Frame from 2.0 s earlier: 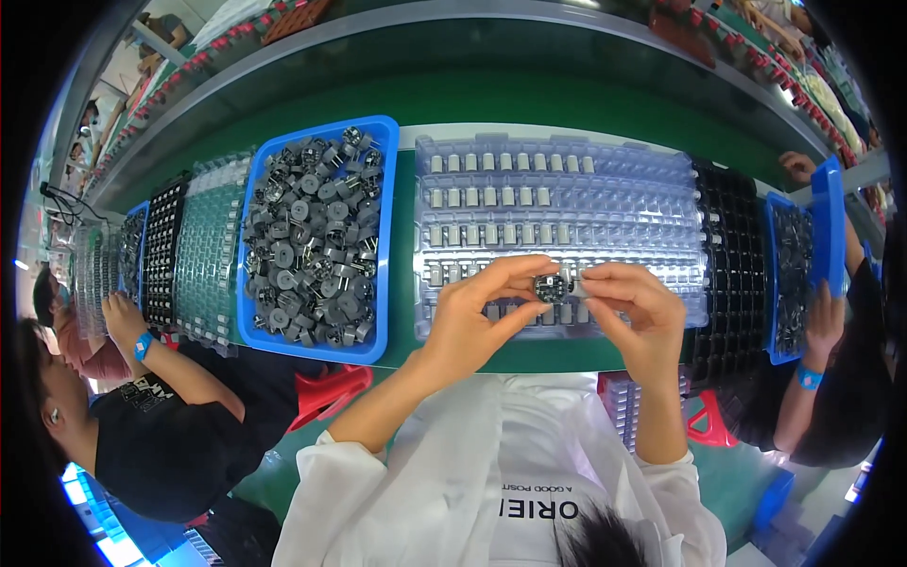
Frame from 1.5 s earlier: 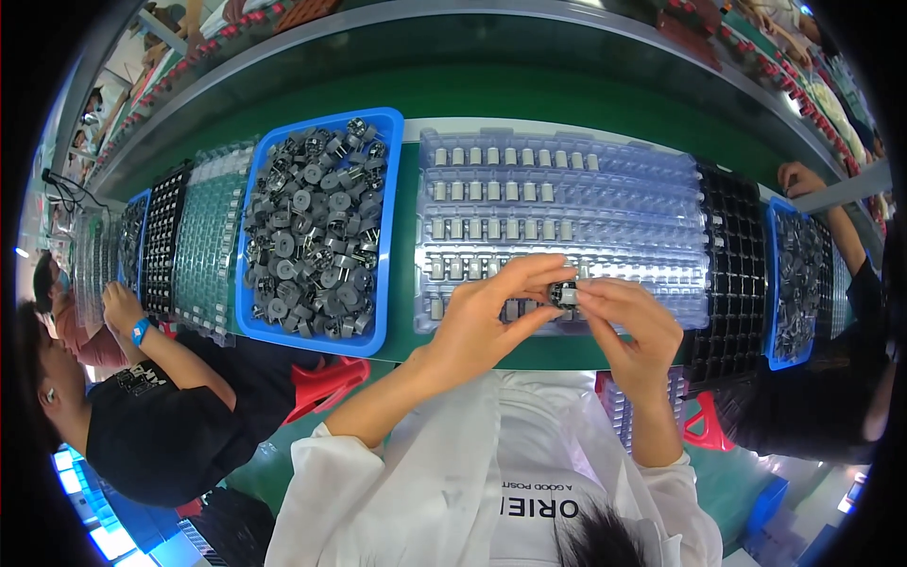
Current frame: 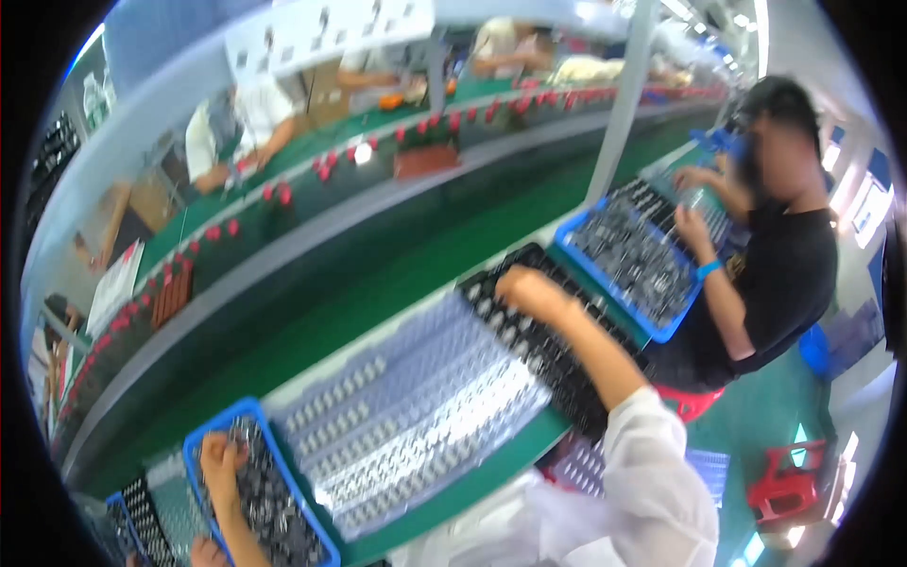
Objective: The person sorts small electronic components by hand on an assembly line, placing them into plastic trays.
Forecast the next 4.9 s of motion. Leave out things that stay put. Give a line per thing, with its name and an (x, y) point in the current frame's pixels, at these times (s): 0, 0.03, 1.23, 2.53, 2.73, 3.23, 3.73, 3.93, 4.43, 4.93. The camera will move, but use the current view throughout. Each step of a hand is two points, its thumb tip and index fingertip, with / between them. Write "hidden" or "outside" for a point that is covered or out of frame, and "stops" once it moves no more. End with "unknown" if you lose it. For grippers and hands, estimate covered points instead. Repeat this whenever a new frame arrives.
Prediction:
empty blue plastic tray: hidden hidden (670, 71) (507, 143) (507, 143) (500, 146) hidden hidden hidden (448, 178)
round gray plastic housing: (237, 445) (234, 442) (248, 435) (288, 415) (271, 387) (190, 405) (254, 383) (307, 405) (378, 464) (398, 458)
small silver motor: hidden hidden hidden (467, 432) (467, 432) (467, 432) (467, 432) (467, 432) (474, 440) (428, 455)
left hand: (233, 447)/(224, 438) (234, 444)/(225, 433) (251, 446)/(247, 426) (287, 420)/(289, 404) (268, 388)/(270, 376) (185, 400)/(184, 396) (251, 380)/(250, 371) (309, 411)/(308, 394) (384, 475)/(383, 464) (403, 475)/(403, 462)
right hand: (509, 295)/(506, 290) (512, 295)/(507, 291) (711, 159)/(715, 137) (494, 219)/(489, 195) (507, 192)/(518, 176) (491, 164)/(496, 156) (484, 179)/(474, 172) (462, 287)/(443, 285) (488, 443)/(471, 430) (446, 456)/(431, 444)

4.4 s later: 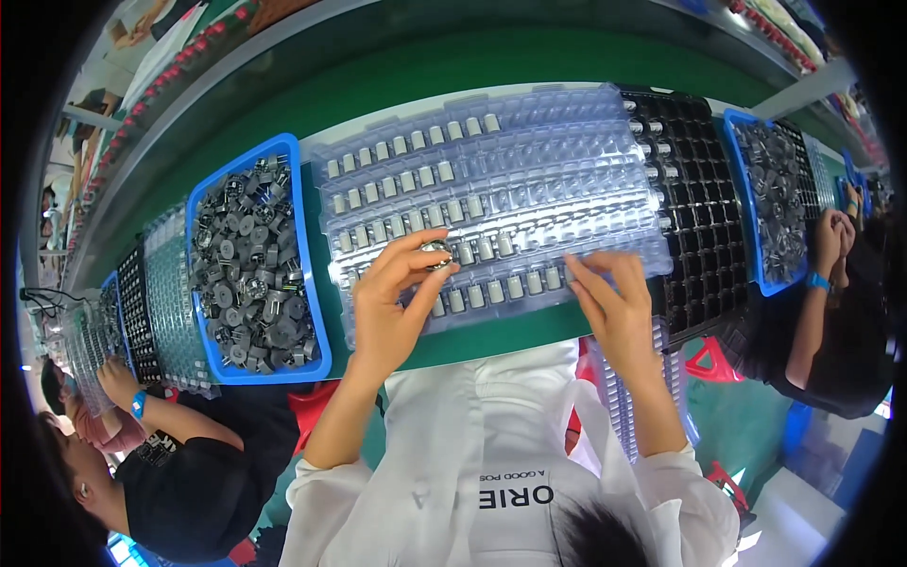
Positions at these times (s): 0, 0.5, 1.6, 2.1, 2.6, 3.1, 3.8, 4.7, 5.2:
round gray plastic housing: (437, 254) (468, 256) (481, 281) (519, 280) (672, 190) hidden hidden hidden hidden
round gray plastic housing: hidden hidden hidden hidden (245, 209) (379, 247) (452, 255) (478, 269) (504, 281)
small silver motor: (571, 274) (522, 270) (483, 282) (523, 281) (674, 190) hidden hidden hidden hidden
small silver motor: hidden hidden hidden hidden hidden hidden (505, 242) (487, 267) (507, 280)
left hand: (438, 271)/(444, 256) (465, 280)/(473, 263) (478, 300)/(466, 243) (264, 225)/(264, 214) (235, 218)/(235, 195) (382, 272)/(381, 228) (442, 278)/(444, 257) (477, 293)/(461, 224) (337, 249)/(331, 218)
right hand: (578, 285)/(571, 258) (537, 280)/(530, 255) (510, 294)/(498, 281) (538, 298)/(540, 274) (679, 207)/(680, 192) (608, 234)/(600, 208) (510, 255)/(500, 229) (513, 279)/(497, 266) (508, 300)/(509, 277)

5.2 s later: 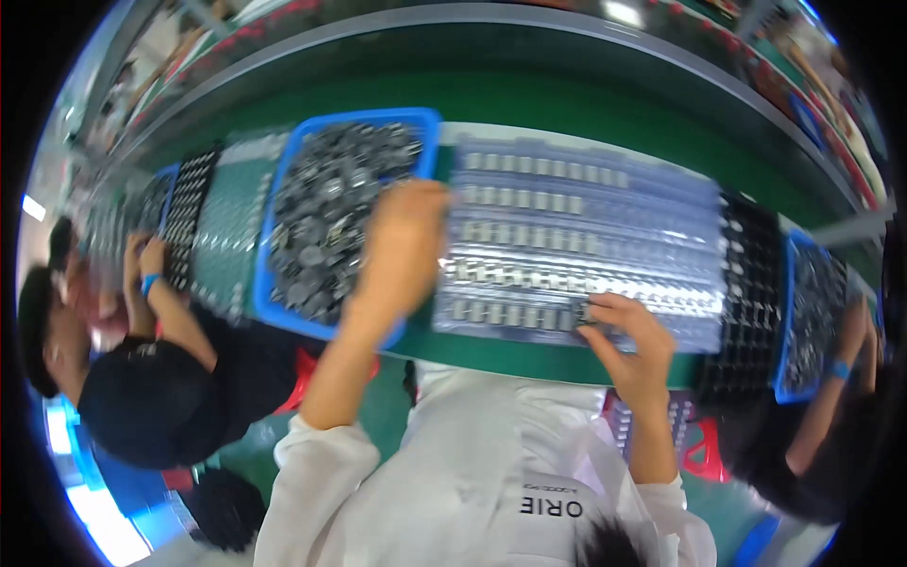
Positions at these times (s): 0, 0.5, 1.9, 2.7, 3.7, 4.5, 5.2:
round gray plastic housing: (585, 312) (734, 304) hidden hidden hidden hidden hidden
round gray plastic housing: hidden (338, 176) (546, 261) (574, 300) (709, 285) hidden hidden
round gray plastic housing: hidden hidden hidden hidden (364, 217) (475, 243) (512, 259)
small silver motor: (588, 312) (734, 304) hidden hidden hidden hidden hidden
small silver motor: hidden hidden (595, 269) (581, 300) (709, 285) hidden hidden
left hand: (436, 238)/(442, 208) (325, 177)/(326, 168) (535, 285)/(543, 266) (564, 321)/(574, 261) (352, 228)/(369, 203) (471, 247)/(479, 223) (505, 267)/(513, 245)
right hand: (582, 330)/(592, 309) (731, 314)/(741, 303) (599, 275)/(596, 254) (597, 316)/(595, 305) (706, 303)/(715, 289) (693, 261)/(689, 237) (592, 180)/(599, 172)

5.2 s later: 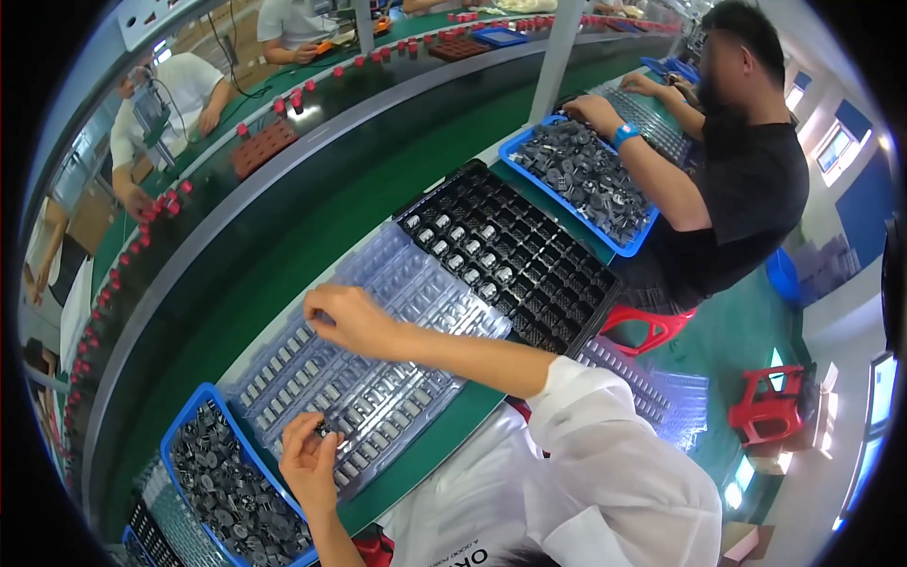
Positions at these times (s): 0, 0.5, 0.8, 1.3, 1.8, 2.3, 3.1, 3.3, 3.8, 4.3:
round gray plastic housing: (325, 430) (336, 414) (337, 416) (351, 409) (358, 410) (381, 400) (472, 218) hidden hidden hidden
round gray plastic housing: hidden hidden hidden hidden hidden hidden (224, 435) (206, 457) (307, 426) (307, 417)
small silver motor: (313, 323) (350, 406) (350, 410) (354, 405) (356, 409) (378, 401) (472, 218) hidden hidden hidden
small silver motor: (306, 329) (306, 329) (306, 329) (306, 329) (306, 329) (306, 329) (306, 329) (306, 329) (305, 347) (305, 366)
left hand: (327, 438)/(315, 422) (338, 433)/(330, 420) (338, 433)/(334, 421) (361, 425)/(331, 393) (367, 426)/(333, 393) (271, 430)/(258, 407) (219, 446)/(213, 440) (211, 453)/(204, 446) (314, 432)/(306, 424) (316, 429)/(308, 418)
right hand: (314, 328)/(311, 320) (363, 411)/(352, 402) (365, 414)/(351, 405) (378, 404)/(362, 397) (382, 404)/(364, 402) (397, 413)/(379, 399) (484, 223)/(475, 211) (483, 222)/(470, 214) (313, 339)/(304, 332) (314, 372)/(298, 361)

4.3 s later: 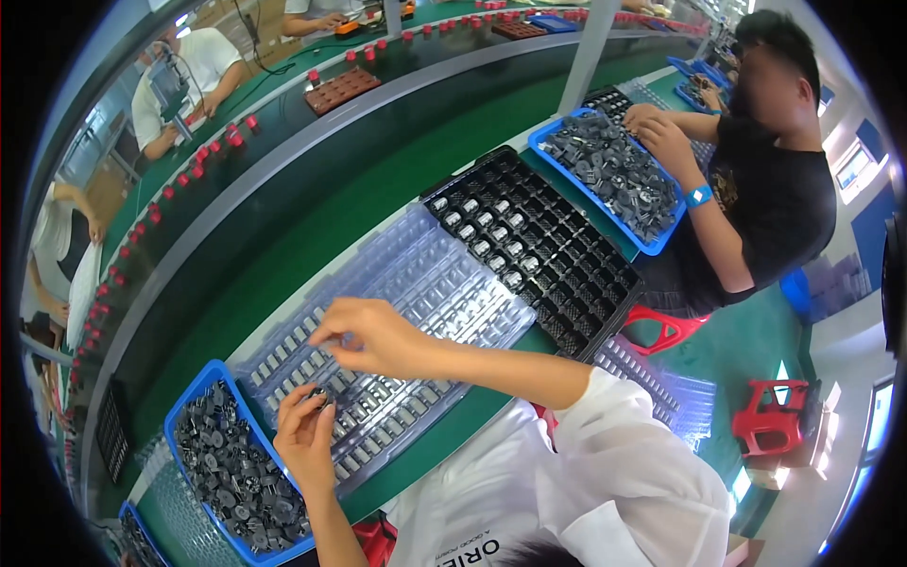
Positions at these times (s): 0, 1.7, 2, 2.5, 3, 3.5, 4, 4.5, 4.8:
round gray plastic housing: (322, 397) (409, 366) (518, 212) hidden hidden hidden hidden hidden hidden
round gray plastic housing: hidden hidden (238, 419) (290, 410) (334, 396) (350, 384) (339, 399) (362, 409) (362, 407)
small silver motor: (325, 344) (413, 365) (518, 212) hidden hidden hidden hidden hidden hidden
small silver motor: (317, 315) (317, 315) (317, 315) (317, 315) (317, 315) (333, 344) (352, 378) (366, 405) (364, 404)
left hand: (330, 411)/(324, 398) (223, 417)/(209, 400) (247, 426)/(235, 408) (297, 425)/(293, 409) (344, 415)/(338, 398) (364, 393)/(357, 381) (353, 416)/(321, 383) (379, 424)/(334, 385) (377, 423)/(335, 384)
right hand: (334, 352)/(317, 340) (433, 373)/(421, 356) (520, 215)/(518, 201) (502, 191)/(496, 181) (352, 308)/(331, 297) (342, 297)/(335, 289) (369, 385)/(351, 369) (391, 402)/(371, 399) (389, 400)/(371, 399)

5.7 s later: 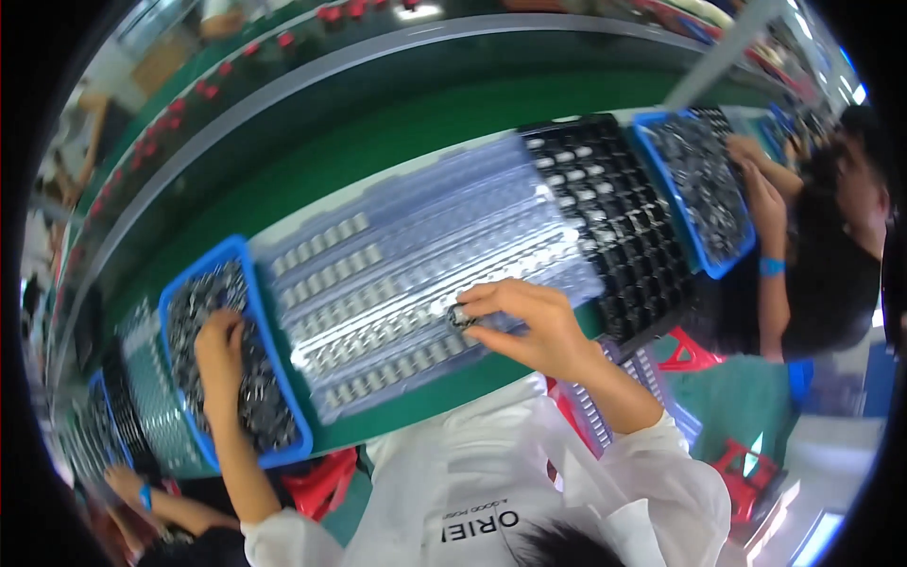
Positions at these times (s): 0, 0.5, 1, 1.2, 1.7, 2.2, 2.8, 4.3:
round gray plastic housing: (461, 315) (573, 143) hidden hidden hidden hidden hidden hidden
round gray plastic housing: hidden (230, 297) (315, 316) (364, 315) (373, 318) (394, 319) (400, 331) (575, 135)
small silver motor: (463, 315) (574, 143) hidden hidden hidden hidden hidden hidden
small silver motor: (366, 219) (366, 219) (366, 219) (366, 219) (364, 222) (414, 296) (402, 331) (575, 135)
left hand: (232, 329)/(229, 320) (225, 307)/(229, 300) (322, 338)/(322, 319) (368, 339)/(367, 320) (374, 337)/(371, 319) (393, 346)/(382, 317) (408, 354)/(376, 299) (245, 307)/(254, 298)
right hand: (480, 328)/(474, 307) (575, 154)/(576, 138) (565, 138)/(558, 125) (419, 213)/(399, 191) (362, 226)/(363, 218) (425, 312)/(411, 291) (434, 332)/(415, 325) (583, 143)/(583, 134)

